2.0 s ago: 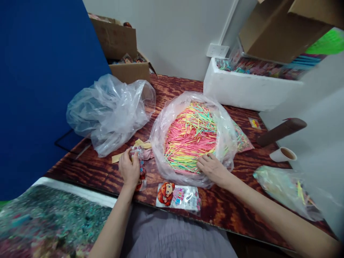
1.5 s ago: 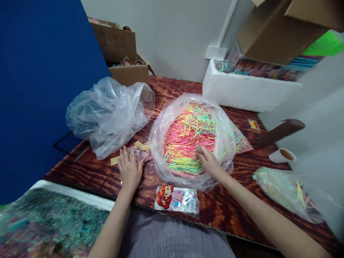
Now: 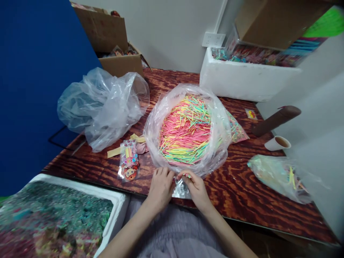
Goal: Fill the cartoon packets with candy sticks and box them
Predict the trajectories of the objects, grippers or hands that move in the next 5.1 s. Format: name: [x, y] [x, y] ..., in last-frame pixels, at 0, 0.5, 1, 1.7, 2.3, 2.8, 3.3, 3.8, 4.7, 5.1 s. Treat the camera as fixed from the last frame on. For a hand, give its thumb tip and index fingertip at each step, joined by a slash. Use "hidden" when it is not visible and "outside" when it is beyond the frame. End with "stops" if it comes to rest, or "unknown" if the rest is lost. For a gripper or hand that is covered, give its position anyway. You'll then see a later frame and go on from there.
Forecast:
cartoon candy packet: [180, 189] [170, 185] [167, 176] [160, 181] [158, 186] [157, 192] [159, 191] [160, 189] [134, 173] [134, 159]
bunch of candy sticks: [188, 176] [187, 174] [185, 173] [184, 175] [185, 174] [194, 165] [178, 151] [170, 158] [137, 169] [134, 154]
left hand: [173, 182]/[175, 178] [163, 172]/[162, 177] [160, 169]/[160, 170] [160, 167]/[161, 168] [161, 170]/[162, 173] [163, 170]/[164, 176] [163, 170]/[166, 172] [163, 170]/[166, 172] [134, 161]/[135, 161] [131, 151]/[131, 152]
right hand: [183, 175]/[178, 179] [181, 174]/[177, 177] [180, 174]/[176, 176] [178, 174]/[174, 177] [179, 174]/[175, 176] [189, 164]/[187, 163] [178, 144]/[175, 147] [167, 157]/[165, 158] [178, 159]/[173, 159] [207, 150]/[203, 152]

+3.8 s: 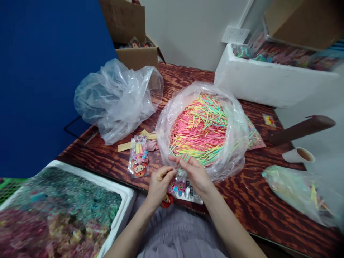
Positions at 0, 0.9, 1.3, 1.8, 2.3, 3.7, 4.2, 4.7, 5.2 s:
cartoon candy packet: [170, 190] [146, 170] [144, 156] [144, 155] [142, 153] [138, 166] stops
bunch of candy sticks: [183, 160] [147, 166] [143, 151] [145, 153] hidden [144, 155] stops
bunch of candy sticks: hidden hidden hidden hidden hidden [213, 145] [224, 141] [212, 162] [199, 187]
left hand: [175, 171]/[177, 173] [146, 159]/[147, 159] [141, 147]/[141, 148] [141, 147]/[135, 142] [144, 153]/[141, 147] [179, 168]/[180, 162] [168, 171]/[171, 167] [204, 204]/[208, 180] [182, 189]/[186, 183]
right hand: [182, 158]/[178, 160] [191, 161]/[186, 162] [220, 155]/[215, 156] [216, 154]/[216, 155] [213, 155]/[213, 156] [212, 147]/[211, 150] [220, 142]/[217, 143] [191, 185]/[187, 181] [192, 185]/[187, 188]

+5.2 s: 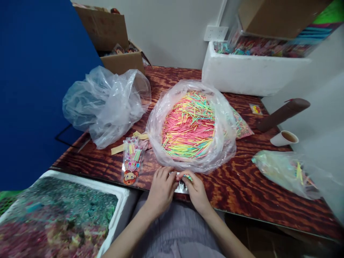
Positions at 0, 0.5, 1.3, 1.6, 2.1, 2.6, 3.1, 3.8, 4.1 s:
cartoon candy packet: [179, 186] [176, 182] [173, 177] [167, 176] [159, 178] [160, 183] [164, 183] [163, 184] [164, 181]
bunch of candy sticks: [189, 178] [193, 177] [194, 174] [193, 172] [188, 167] [183, 154] [176, 149] [171, 153] [169, 158]
left hand: [175, 182]/[178, 176] [175, 174]/[175, 174] [169, 169]/[173, 168] [165, 163]/[165, 172] [160, 166]/[160, 173] [162, 168]/[162, 175] [165, 170]/[168, 176] [162, 169]/[165, 169] [162, 170]/[165, 169]
right hand: [182, 177]/[178, 180] [186, 176]/[181, 179] [186, 174]/[180, 174] [186, 171]/[181, 172] [184, 167]/[181, 167] [181, 155]/[179, 154] [179, 145]/[178, 148] [173, 148]/[172, 150] [168, 157]/[166, 158]

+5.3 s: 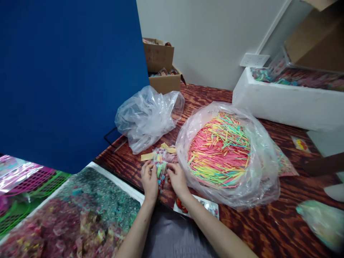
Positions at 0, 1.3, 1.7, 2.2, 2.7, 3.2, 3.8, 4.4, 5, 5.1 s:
cartoon candy packet: [161, 174] [158, 164] [159, 165] [159, 163] [157, 167] stops
cartoon candy packet: [200, 207] [200, 207] [200, 207] [200, 207] [200, 207] [200, 207] [200, 207] [200, 207] [215, 215] [214, 213]
bunch of candy sticks: [161, 169] [161, 158] stops
bunch of candy sticks: hidden hidden hidden [218, 161] [220, 170] [216, 186] [209, 208] [214, 205] [219, 209] [220, 207]
left hand: [153, 166]/[155, 166] [163, 166]/[160, 159] [162, 166]/[159, 161] [169, 167]/[167, 160] [181, 171]/[180, 162] [210, 202]/[218, 185] [206, 212]/[211, 195] [198, 203]/[202, 196] [203, 207]/[204, 197] [204, 208]/[204, 200]

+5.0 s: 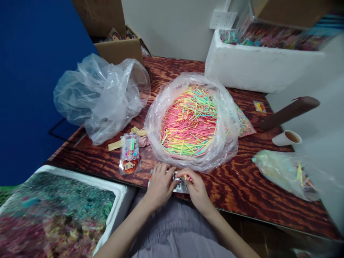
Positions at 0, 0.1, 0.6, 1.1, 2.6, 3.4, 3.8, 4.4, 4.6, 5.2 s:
cartoon candy packet: [179, 185] [178, 183] [174, 178] [167, 170] [148, 161] [151, 166] [156, 173] [157, 166] [154, 166] [130, 152]
bunch of candy sticks: [188, 178] [188, 176] [190, 169] [190, 167] [174, 167] [183, 155] [175, 132] [157, 148] [155, 155] [131, 150]
left hand: [176, 179]/[178, 170] [178, 180]/[177, 173] [171, 167]/[168, 171] [161, 159]/[163, 162] [146, 152]/[149, 151] [150, 158]/[154, 156] [156, 159]/[160, 159] [152, 156]/[157, 153] [150, 155]/[155, 153] [129, 148]/[130, 147]
right hand: [183, 176]/[176, 178] [184, 174]/[176, 176] [184, 168]/[178, 170] [185, 166]/[180, 168] [178, 166]/[176, 170] [181, 156]/[180, 159] [174, 127]/[173, 131] [163, 142]/[162, 132] [159, 148]/[154, 149] [186, 143]/[183, 146]

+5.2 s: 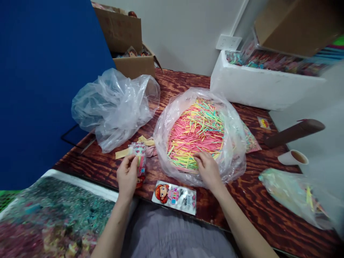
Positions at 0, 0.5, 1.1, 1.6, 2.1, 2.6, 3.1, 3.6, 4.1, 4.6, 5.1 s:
cartoon candy packet: [139, 163] [139, 159] [140, 158] [140, 159] [146, 161] [139, 181] [143, 174] stops
cartoon candy packet: [174, 197] [174, 197] [174, 197] [174, 197] [174, 197] [174, 197] [174, 197] [174, 197] [187, 195] [189, 191] [190, 190]
bunch of candy sticks: [140, 161] [142, 157] [141, 157] [142, 158] [144, 160] [146, 163] [149, 165] stops
bunch of candy sticks: hidden hidden hidden [202, 142] [199, 158] [208, 152] [201, 165] [193, 181] [198, 177] [199, 175] [200, 175]
left hand: [138, 159]/[139, 158] [139, 156]/[139, 155] [138, 156]/[138, 155] [136, 155]/[132, 149] [151, 160]/[145, 150] [161, 163]/[159, 152] [198, 197]/[199, 174] [182, 197]/[184, 186] [177, 183]/[175, 186] [171, 178]/[173, 180] [172, 180]/[176, 173]
right hand: [195, 157]/[192, 160] [198, 159]/[196, 161] [197, 158]/[194, 160] [199, 146]/[200, 147] [196, 160]/[194, 158] [202, 155]/[199, 150] [185, 184]/[179, 176] [188, 182]/[183, 184] [192, 176]/[187, 177] [193, 176]/[189, 176] [194, 175]/[189, 175]

